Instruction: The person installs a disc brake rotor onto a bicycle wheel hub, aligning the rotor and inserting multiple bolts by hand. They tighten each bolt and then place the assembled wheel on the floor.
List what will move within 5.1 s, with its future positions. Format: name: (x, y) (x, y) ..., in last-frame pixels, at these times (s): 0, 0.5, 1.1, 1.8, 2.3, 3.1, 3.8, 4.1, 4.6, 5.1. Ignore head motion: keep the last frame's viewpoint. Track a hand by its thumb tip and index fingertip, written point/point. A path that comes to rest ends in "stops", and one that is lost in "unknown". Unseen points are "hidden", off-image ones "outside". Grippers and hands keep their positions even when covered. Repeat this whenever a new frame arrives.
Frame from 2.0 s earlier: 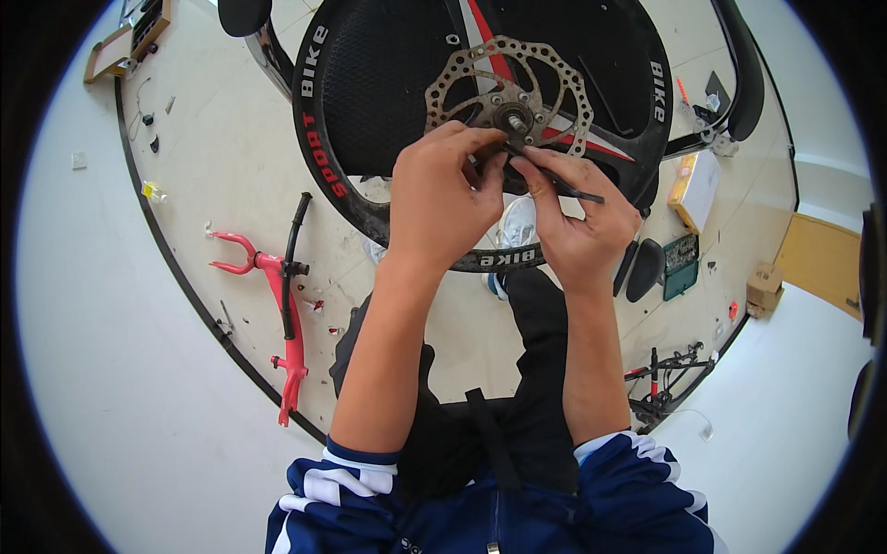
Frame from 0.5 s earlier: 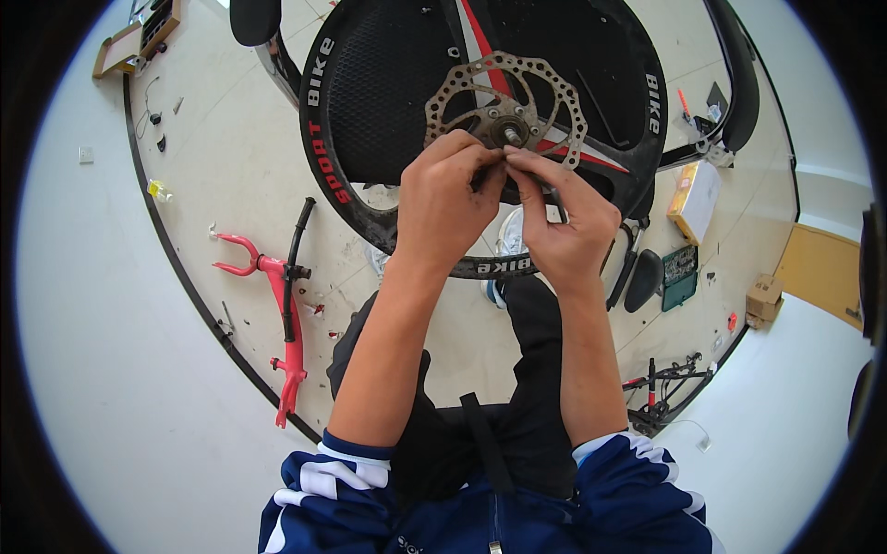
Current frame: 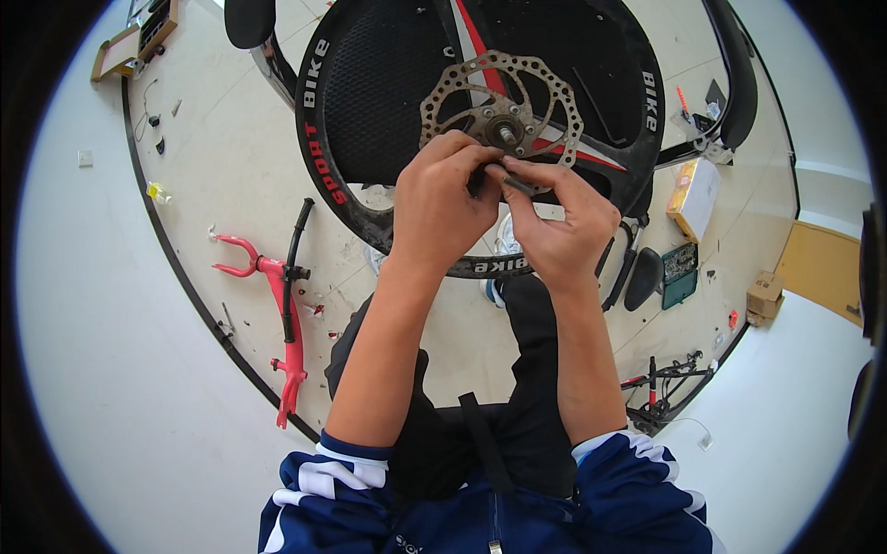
black hex key: (521, 184) (536, 192) (523, 173) (526, 193) (534, 177) (537, 175) (578, 159) (569, 157) (573, 145) (584, 148)
right hand: (510, 176)/(514, 158) (522, 174)/(517, 150) (513, 168)/(514, 152) (510, 173)/(506, 152) (511, 171)/(505, 146) (517, 166)/(520, 150) (547, 175)/(559, 149) (539, 173)/(549, 149) (539, 160)/(550, 140) (543, 158)/(553, 140)

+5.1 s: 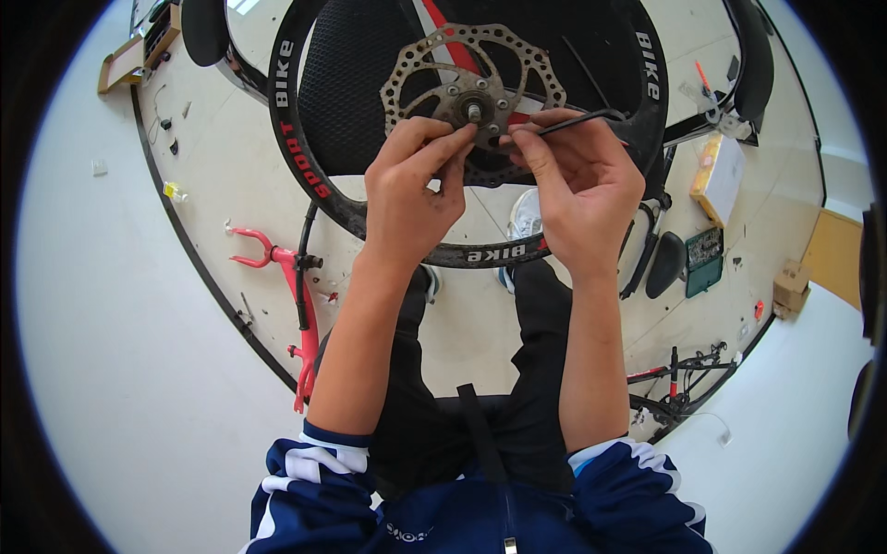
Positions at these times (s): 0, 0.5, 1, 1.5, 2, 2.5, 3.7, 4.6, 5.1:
black hex key: (568, 123) (543, 137) (515, 161) (504, 174) (517, 152) (519, 145) (508, 135) (482, 134) (481, 126)
right hand: (521, 137)/(532, 117) (496, 145)/(497, 123) (487, 152)/(483, 132) (484, 149)/(478, 130) (477, 149)/(477, 130) (487, 153)/(485, 133) (480, 144)/(478, 120) (474, 153)/(473, 128) (477, 136)/(485, 112)

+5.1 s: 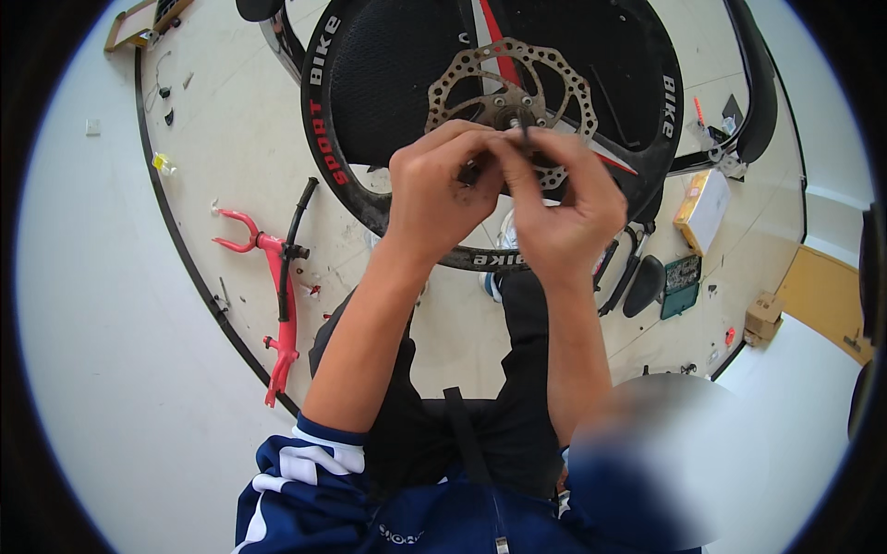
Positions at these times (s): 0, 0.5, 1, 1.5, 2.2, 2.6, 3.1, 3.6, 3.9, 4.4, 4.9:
black hex key: (525, 136) (537, 143) (522, 143) hidden hidden hidden (518, 149) (535, 142) (561, 137) (561, 158) (572, 163)
left hand: (496, 159)/(503, 137) (463, 122)/(433, 82) (494, 140)/(446, 89) (497, 141)/(448, 91) (514, 145)/(467, 99) (480, 76)/(470, 98) (505, 75)/(470, 69) (504, 75)/(478, 71) (502, 72)/(479, 70) (494, 72)/(483, 90) (491, 78)/(467, 82)
right hand: (518, 144)/(533, 124) (538, 159)/(540, 140) (534, 154)/(527, 137) (542, 157)/(523, 136) (553, 150)/(511, 133) (536, 153)/(517, 137) (537, 154)/(528, 140) (565, 149)/(530, 118) (588, 139)/(590, 117) (576, 177)/(585, 164) (583, 186)/(590, 177)

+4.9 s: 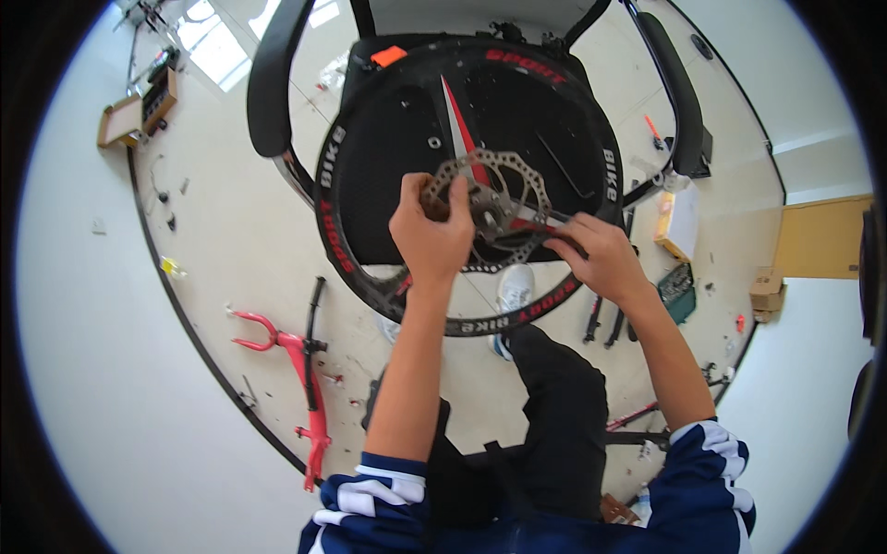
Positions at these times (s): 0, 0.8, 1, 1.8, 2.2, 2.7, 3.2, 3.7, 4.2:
black hex key: (541, 230) hidden hidden hidden hidden hidden hidden (608, 181) (572, 215)
left hand: (461, 178)/(443, 185) (534, 196)/(510, 162) (532, 200)/(509, 165) (515, 91)/(507, 88) (365, 152)/(361, 158) (381, 118)/(374, 109) (392, 159)/(386, 151) (450, 225)/(450, 211) (459, 226)/(457, 217)
right hand: (554, 246)/(558, 237) (536, 256)/(540, 256) (532, 258)/(539, 253) (516, 250)/(516, 270) (514, 245)/(512, 266) (512, 256)/(517, 279) (522, 251)/(524, 264) (602, 204)/(574, 212) (565, 222)/(546, 220)

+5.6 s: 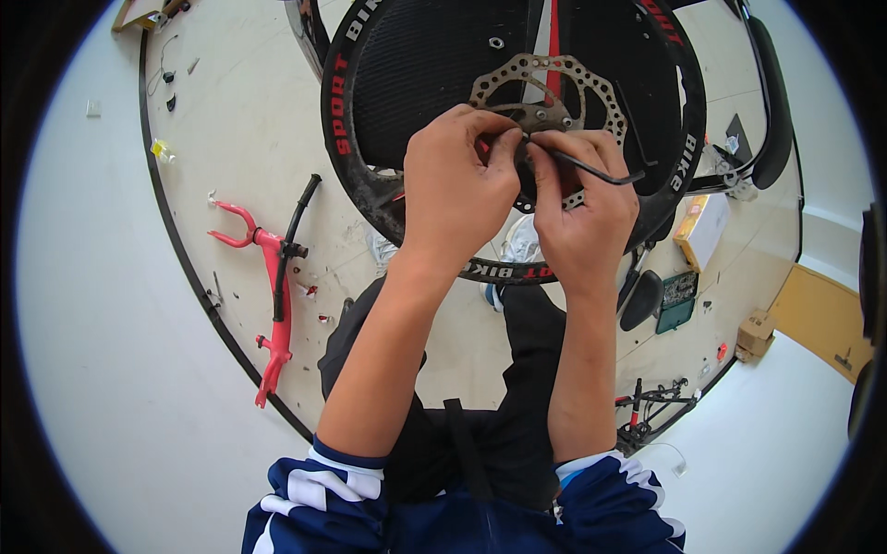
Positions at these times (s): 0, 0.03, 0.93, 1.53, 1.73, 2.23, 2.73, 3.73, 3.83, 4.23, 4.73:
black hex key: (585, 168) (583, 165) (563, 141) (570, 160) (564, 161) (566, 141) (560, 176) (540, 156) (531, 157) (587, 150) (573, 139)
left hand: (508, 137)/(509, 129) (507, 135)/(508, 127) (503, 144)/(516, 119) (506, 144)/(518, 123) (504, 142)/(519, 119) (505, 141)/(515, 123) (508, 147)/(518, 125) (503, 150)/(527, 123) (508, 148)/(524, 121) (515, 148)/(535, 127) (512, 145)/(532, 121)
right hand: (537, 155)/(540, 137) (536, 154)/(539, 137) (526, 146)/(537, 137) (528, 146)/(533, 135) (526, 142)/(535, 135) (526, 143)/(537, 127) (537, 145)/(544, 120) (532, 159)/(529, 133) (530, 155)/(540, 137) (541, 146)/(549, 115) (538, 141)/(547, 116)

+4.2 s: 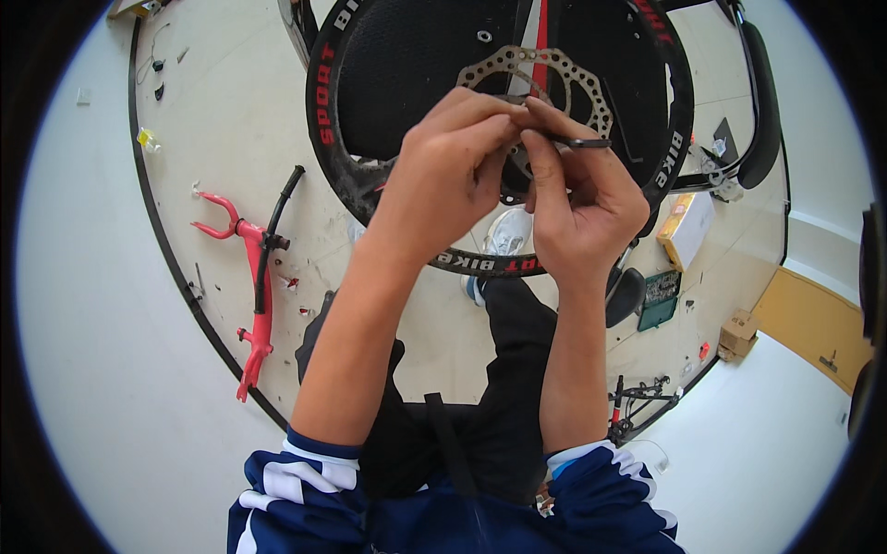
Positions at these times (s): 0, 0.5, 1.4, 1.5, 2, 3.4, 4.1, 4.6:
black hex key: (572, 143) (559, 131) (522, 98) (524, 101) (532, 101) (556, 120) (546, 155) (578, 135)
left hand: (499, 140)/(520, 119) (496, 137)/(517, 113) (474, 91)/(449, 52) (483, 97)/(462, 62) (486, 99)/(485, 81) (509, 84)/(493, 94) (496, 97)/(482, 107) (482, 90)/(467, 93)
right hand: (526, 137)/(534, 107) (523, 132)/(532, 108) (564, 121)/(557, 112) (562, 126)/(552, 117) (567, 128)/(558, 124) (563, 153)/(575, 102) (527, 162)/(566, 147) (626, 159)/(604, 163)

